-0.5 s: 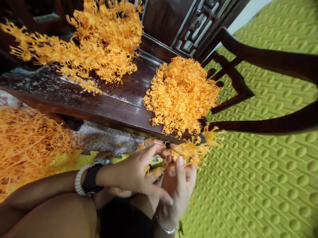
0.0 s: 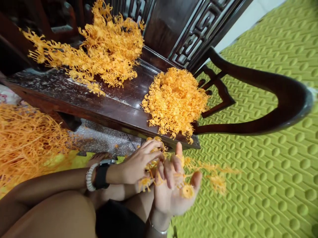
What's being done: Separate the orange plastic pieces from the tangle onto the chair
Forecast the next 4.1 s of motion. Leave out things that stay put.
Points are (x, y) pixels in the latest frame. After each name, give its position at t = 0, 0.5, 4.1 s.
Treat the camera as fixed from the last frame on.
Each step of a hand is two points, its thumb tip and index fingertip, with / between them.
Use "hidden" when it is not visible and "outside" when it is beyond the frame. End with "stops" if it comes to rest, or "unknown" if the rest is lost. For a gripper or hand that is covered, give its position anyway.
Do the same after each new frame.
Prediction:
orange plastic branching sprig: (181, 173) (151, 169) hidden
left hand: (161, 173)/(165, 162) (143, 153)/(136, 156) unknown
right hand: (204, 171)/(180, 146) (210, 180)/(182, 161) outside/(148, 213)

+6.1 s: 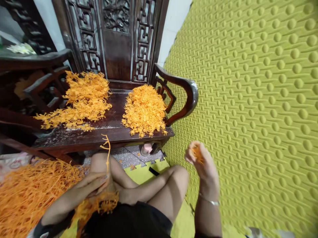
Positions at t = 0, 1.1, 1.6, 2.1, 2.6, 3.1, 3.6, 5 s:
orange plastic branching sprig: hidden (82, 180) (99, 173) (145, 159) (156, 155) (150, 155) (137, 153) (120, 174)
right hand: (202, 143)/(193, 150) (135, 111)/(132, 107) (120, 167)/(126, 168) (151, 153)/(154, 162) (162, 153)/(162, 162) (157, 154)/(155, 159) (137, 161)/(138, 176) (128, 176)/(127, 169)

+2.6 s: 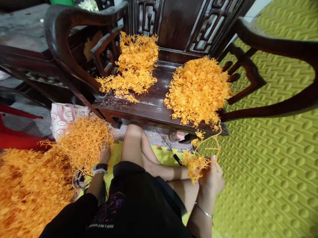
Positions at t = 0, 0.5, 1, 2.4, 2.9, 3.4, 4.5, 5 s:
orange plastic branching sprig: (201, 153) (191, 150) (180, 144) (158, 157) (157, 155) (144, 176) hidden (123, 161)
left hand: (114, 145)/(112, 141) (122, 142)/(120, 138) (169, 156)/(173, 146) (161, 160)/(163, 152) (164, 155)/(165, 151) (161, 166)/(157, 169) unknown
right hand: (213, 156)/(206, 164) (200, 153)/(195, 156) (179, 152)/(175, 166) (168, 164)/(166, 156) (171, 165)/(160, 160) (157, 163)/(148, 149) (243, 210)/(243, 216) (225, 113)/(217, 106)

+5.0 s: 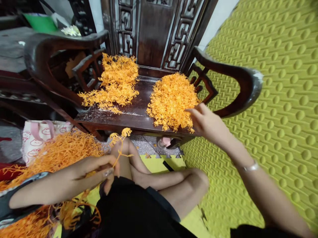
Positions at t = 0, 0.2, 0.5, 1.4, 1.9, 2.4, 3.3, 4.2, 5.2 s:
orange plastic branching sprig: (104, 169) (108, 163) (91, 164) (112, 168) (118, 220) (102, 161) (110, 165) (119, 156) (125, 166)
left hand: (109, 170)/(114, 177) (107, 169)/(104, 184) (102, 157)/(100, 175) (105, 172)/(111, 172) unknown
right hand: (191, 116)/(185, 111) (184, 84)/(184, 82) (168, 86)/(167, 84) (144, 169)/(154, 173) (162, 223)/(178, 230) (196, 116)/(199, 121) (178, 90)/(182, 78) (138, 164)/(135, 143) (157, 145)/(160, 155)

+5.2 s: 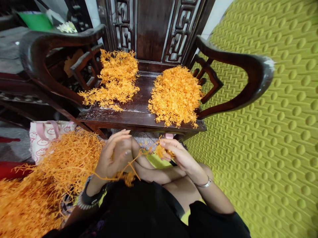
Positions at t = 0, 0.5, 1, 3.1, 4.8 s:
orange plastic branching sprig: (128, 164) (139, 169) (143, 178) (117, 148) (93, 134)
small bunch of orange plastic florets: (162, 151) (161, 162) (160, 176) (204, 89) hidden
left hand: (131, 149)/(132, 136) (149, 160)/(150, 163) (143, 175)/(144, 178) (117, 143)/(110, 156) (89, 125)/(83, 140)

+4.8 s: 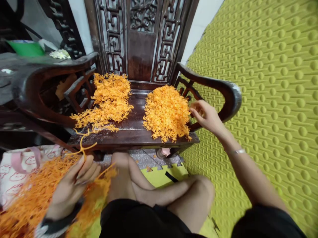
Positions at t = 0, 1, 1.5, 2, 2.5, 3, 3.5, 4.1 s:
orange plastic branching sprig: (90, 165) (111, 167) (72, 233) (83, 219) (95, 206) (103, 201) (94, 204) (109, 190)
left hand: (87, 157)/(79, 175) (83, 150)/(84, 168) outside (10, 234)/(35, 233) (41, 222)/(50, 224) (66, 192)/(69, 209) (51, 200)/(58, 220) (88, 187)/(90, 206)
right hand: (191, 109)/(191, 110) (144, 138)/(140, 132) (128, 167)/(128, 162) (149, 163)/(151, 160) (151, 165)/(153, 162) (152, 163)/(154, 161) (146, 158)/(145, 154) (176, 109)/(179, 109)

